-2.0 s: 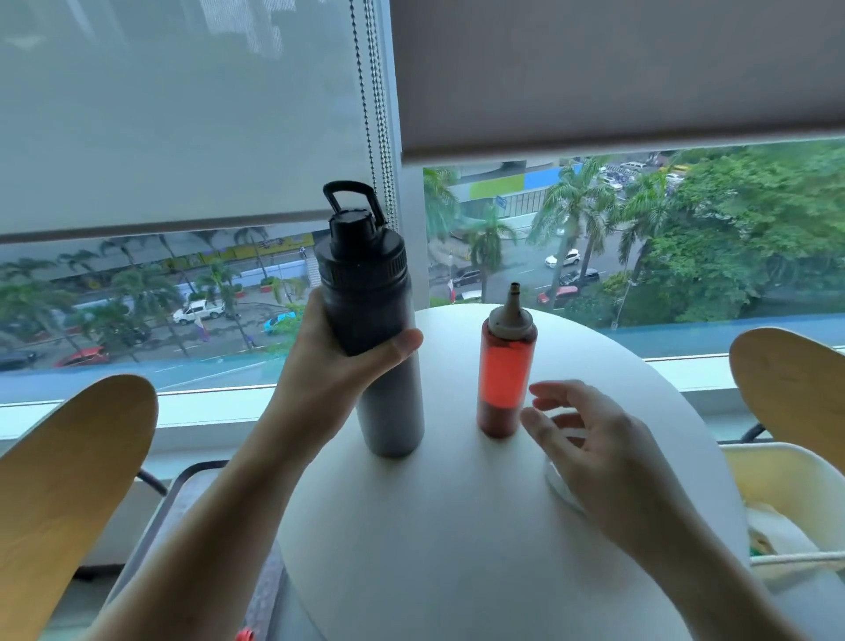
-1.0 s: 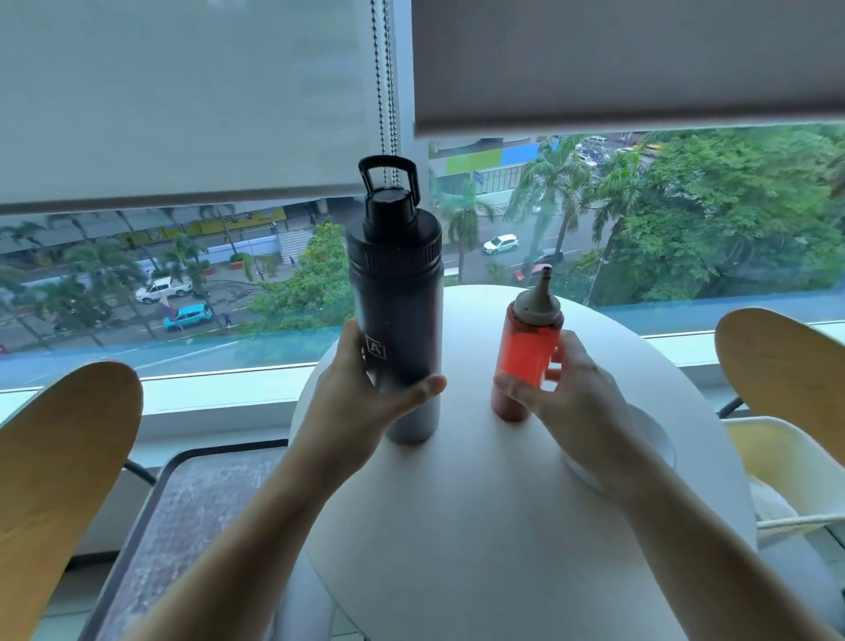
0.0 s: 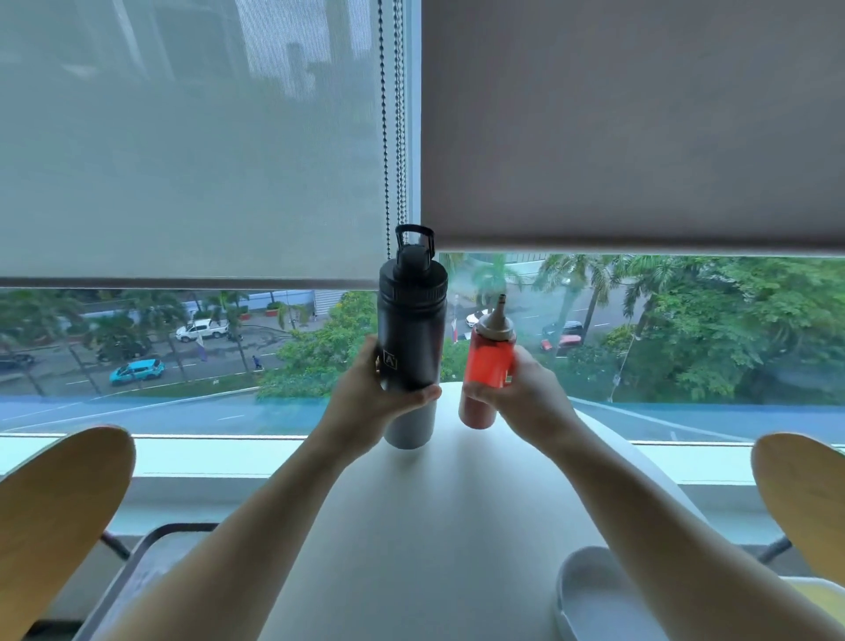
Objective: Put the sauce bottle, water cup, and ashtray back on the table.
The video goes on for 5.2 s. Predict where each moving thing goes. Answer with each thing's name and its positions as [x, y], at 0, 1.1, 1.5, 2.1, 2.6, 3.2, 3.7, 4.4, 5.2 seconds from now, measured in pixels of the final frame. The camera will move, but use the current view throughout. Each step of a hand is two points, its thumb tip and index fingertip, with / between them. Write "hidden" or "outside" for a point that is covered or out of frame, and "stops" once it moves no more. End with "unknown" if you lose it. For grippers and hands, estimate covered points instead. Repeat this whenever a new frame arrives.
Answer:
red sauce squeeze bottle: [487, 369] [468, 376] stops
white round ashtray: [614, 604] [614, 604] [614, 604] [614, 604] [614, 604] [614, 604] [619, 622] [589, 534] [548, 416]
left hand: [436, 395]/[408, 352] [431, 384]/[405, 347] [431, 387]/[403, 349] [419, 452]/[409, 426] [478, 538]/[476, 511] [567, 582]/[553, 558] [589, 599]/[582, 579] [571, 524]/[558, 497] [536, 424]/[521, 398]
right hand: [468, 385]/[487, 362] [450, 391]/[469, 369] [459, 391]/[495, 364] [548, 455]/[550, 459] [600, 537]/[602, 533] [664, 592]/[670, 565] [662, 593]/[653, 582] [629, 509]/[629, 524] [586, 405]/[587, 425]

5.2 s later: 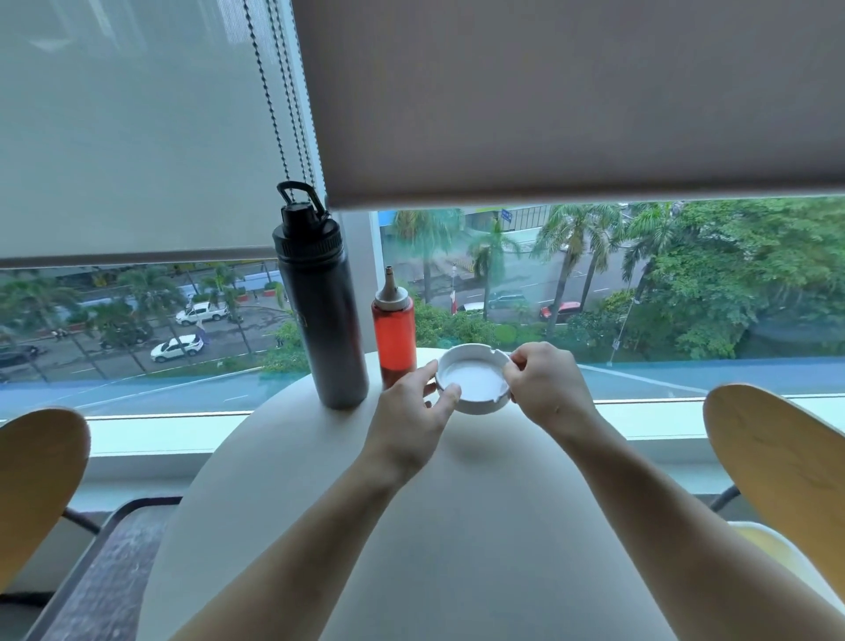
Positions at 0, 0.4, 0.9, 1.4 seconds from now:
left hand: [455, 385]/[446, 361] [462, 382]/[441, 357] [467, 387]/[442, 357] [461, 386]/[428, 353]
right hand: [515, 365]/[516, 385] [509, 361]/[508, 378] [504, 358]/[502, 373] [502, 359]/[499, 373]

